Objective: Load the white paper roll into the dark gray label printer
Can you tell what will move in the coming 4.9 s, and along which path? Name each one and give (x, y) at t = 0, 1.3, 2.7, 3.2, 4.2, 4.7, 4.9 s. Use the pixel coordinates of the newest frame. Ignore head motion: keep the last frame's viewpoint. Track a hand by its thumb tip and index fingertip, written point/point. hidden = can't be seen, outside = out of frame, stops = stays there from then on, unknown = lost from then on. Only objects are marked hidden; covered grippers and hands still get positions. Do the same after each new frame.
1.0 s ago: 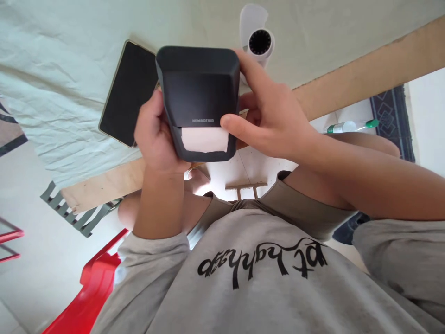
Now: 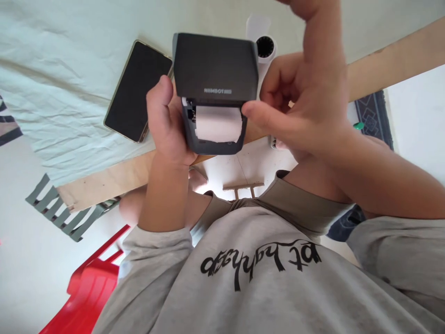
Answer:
dark gray label printer: (214, 100) (210, 92) (214, 95) (219, 92) stops
thick white paper roll: (218, 121) hidden (338, 5) stops
thin white paper roll with wide black core: (264, 54) (264, 54) (259, 56) (263, 63) (270, 73) (272, 71) (269, 84)
left hand: (158, 71)/(201, 77) (177, 72)/(199, 74) (180, 75)/(200, 67) (196, 76)/(207, 73) (197, 91)/(204, 78) (199, 87)/(207, 77) (199, 87)/(205, 78)

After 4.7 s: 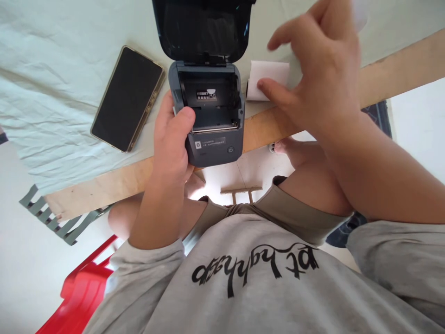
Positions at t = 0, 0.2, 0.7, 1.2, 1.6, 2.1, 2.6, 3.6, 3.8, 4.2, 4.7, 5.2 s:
thin white paper roll with wide black core: (268, 82) (266, 95) (269, 76) (263, 85) (265, 89) (244, 81) (212, 93) (207, 97) (208, 100) (209, 114) (219, 118) (219, 135)
left hand: (186, 102)/(198, 89) (186, 103)/(195, 91) (185, 104)/(196, 93) (183, 101)/(194, 93) (187, 103)/(194, 92) (188, 101)/(198, 92) (193, 108)/(199, 89) (194, 106)/(199, 89) (188, 106)/(195, 82) (201, 118)/(187, 71) (212, 134)/(179, 69) (212, 139)/(179, 69)
right hand: (262, 84)/(269, 46) (258, 103)/(257, 90) (273, 94)/(257, 69) (268, 105)/(268, 66) (271, 108)/(279, 87) (257, 95)/(259, 75) (229, 93)/(214, 96) (219, 77)/(199, 68) (220, 75)/(210, 80) (223, 133)/(221, 139) (269, 74)/(267, 7) (244, 116)/(232, 112)

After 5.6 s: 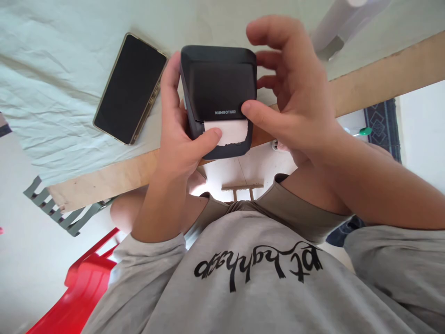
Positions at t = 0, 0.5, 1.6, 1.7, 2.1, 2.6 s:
thin white paper roll with wide black core: (227, 131) (225, 138) (221, 138) (220, 136) (221, 106) (223, 100)
left hand: (223, 138)/(187, 55) (179, 103)/(186, 60) (173, 89)/(195, 77) (173, 89)/(194, 79) (177, 96)/(202, 69) (197, 109)/(211, 60)
right hand: (249, 111)/(239, 49) (236, 124)/(236, 51) (240, 128)/(215, 44) (238, 125)/(215, 43) unknown

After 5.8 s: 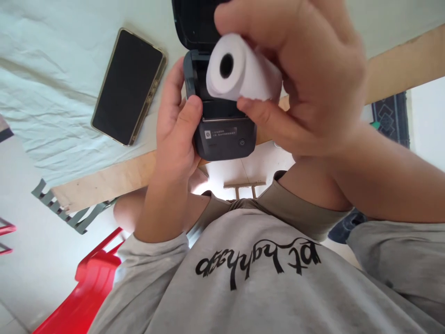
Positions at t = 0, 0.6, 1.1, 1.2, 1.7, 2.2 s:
dark gray label printer: (221, 105) (222, 106) (221, 107) (221, 107) (223, 103) (230, 98)
thick white paper roll: (243, 71) (224, 93) (221, 97) (220, 101) (222, 101) (230, 107)
left hand: (195, 103)/(197, 62) (190, 96)/(194, 60) (191, 93)/(198, 61) (190, 93)/(199, 61) (222, 125)/(195, 59) (221, 137)/(191, 58)
right hand: (241, 106)/(214, 20) (236, 96)/(227, 87) (234, 91)/(225, 95) (233, 98)/(226, 104) (247, 117)/(238, 104) (299, 60)/(272, 41)

